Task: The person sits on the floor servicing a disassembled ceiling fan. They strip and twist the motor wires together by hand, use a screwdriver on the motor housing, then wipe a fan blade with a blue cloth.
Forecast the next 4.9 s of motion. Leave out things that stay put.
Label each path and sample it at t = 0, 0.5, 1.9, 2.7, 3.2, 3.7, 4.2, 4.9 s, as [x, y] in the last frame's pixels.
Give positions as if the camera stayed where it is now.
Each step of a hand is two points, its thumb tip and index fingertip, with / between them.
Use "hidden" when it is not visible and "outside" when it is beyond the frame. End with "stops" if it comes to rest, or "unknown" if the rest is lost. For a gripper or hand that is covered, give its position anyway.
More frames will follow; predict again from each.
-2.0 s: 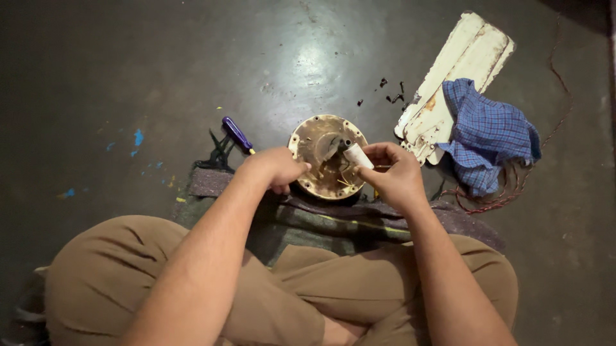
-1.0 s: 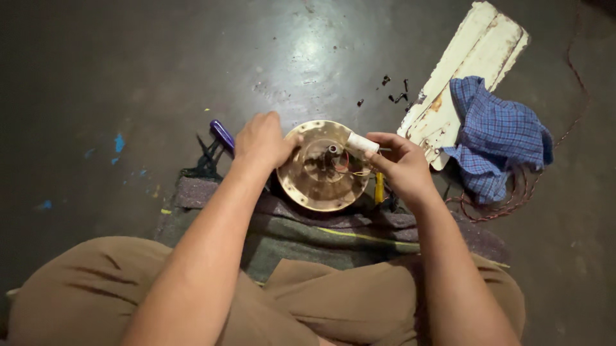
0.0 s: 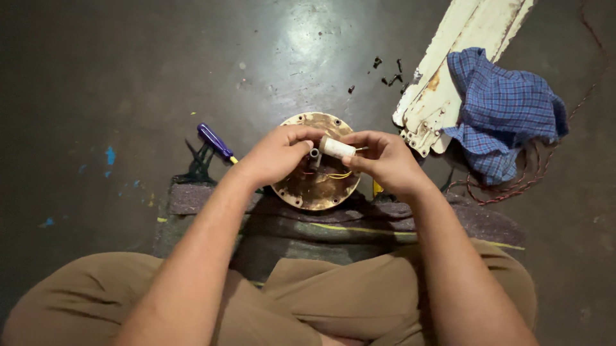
round fan motor housing: [315, 161] [315, 161] [315, 161] [315, 155] [315, 156] [317, 159] [312, 154] [306, 146]
white cylindrical capacitor: [337, 148] [336, 147] [333, 139] [318, 140] stops
left hand: [312, 145]/[327, 136] [300, 151]/[299, 145] [308, 149]/[315, 133] [242, 135]/[245, 122] [224, 152]/[234, 133] [226, 131]/[247, 127] [207, 132]/[213, 147] [234, 109]/[254, 113]
right hand: [347, 161]/[341, 143] [343, 159]/[341, 142] [352, 146]/[350, 145] [367, 148]/[361, 142] [352, 168]/[357, 157] [321, 205]/[345, 191] [299, 194]/[321, 196] [284, 204]/[290, 189]

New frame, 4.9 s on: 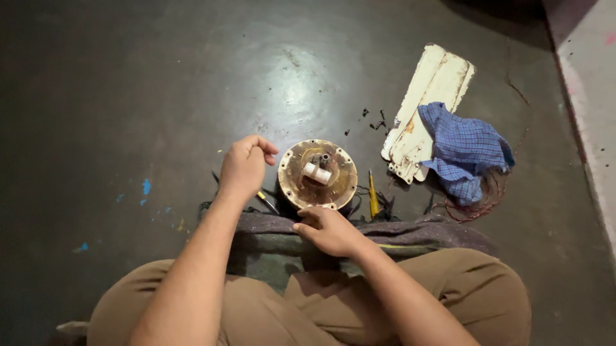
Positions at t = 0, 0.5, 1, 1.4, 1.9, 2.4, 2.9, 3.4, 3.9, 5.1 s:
cream fan blade with rust spot: [430, 115] [430, 115] [430, 115] [430, 115] [430, 115] [435, 114] [414, 70] [292, 81] [301, 97] [374, 134]
blue checked cloth: [464, 150] [464, 150] [464, 150] [464, 150] [464, 150] [464, 150] [464, 150] [464, 150] [457, 141] [386, 103]
left hand: [258, 149]/[273, 152] [269, 158]/[274, 154] [265, 159]/[268, 157] [260, 159]/[263, 158] [260, 162]/[259, 159] [261, 161]/[260, 159] [283, 145]/[286, 144] [297, 141]/[279, 132] [294, 144]/[282, 137] [316, 153]/[324, 157]
right hand: [296, 228]/[299, 217] [386, 176]/[387, 153] [419, 157]/[421, 151] [401, 163]/[405, 155] [394, 179]/[407, 183] [422, 154]/[413, 159] [426, 135]/[413, 139] [327, 185]/[317, 192] [444, 159]/[464, 128] [399, 111]/[393, 71]

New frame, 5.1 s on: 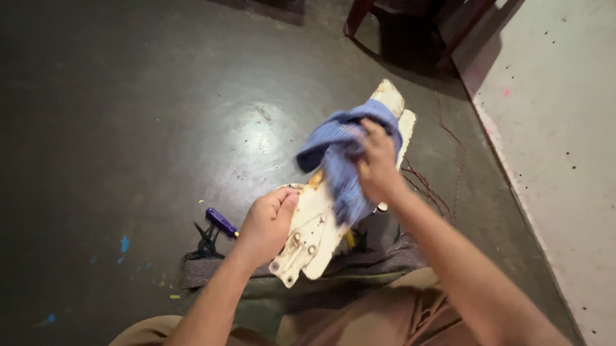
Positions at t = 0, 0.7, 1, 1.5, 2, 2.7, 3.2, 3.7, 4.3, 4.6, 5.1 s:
cream fan blade with rust spot: [342, 178] [331, 166] [329, 162] [352, 191] [359, 166] [399, 173] [355, 153] [334, 167] [326, 177] [346, 183] [302, 172]
blue checked cloth: [348, 152] [324, 168] [316, 170] [453, 143] [380, 229] [363, 206] [355, 206] [307, 177] [364, 156] [435, 152] [370, 151]
left hand: [295, 198]/[301, 200] [275, 194]/[286, 201] [278, 191]/[287, 198] [290, 206]/[302, 211] [294, 198]/[314, 202] [286, 190]/[325, 201] [254, 181]/[283, 180] [263, 188]/[274, 186] [245, 189]/[275, 206] [252, 190]/[287, 192] [206, 176]/[237, 174]
right hand: [359, 157]/[351, 127] [338, 223]/[314, 198] [335, 206]/[315, 180] [475, 132]/[468, 131] [383, 176]/[354, 178] [414, 160]/[384, 165] [400, 158]/[375, 167] [282, 216]/[278, 206] [362, 145]/[358, 130] [440, 130]/[439, 137] [347, 147]/[342, 138]

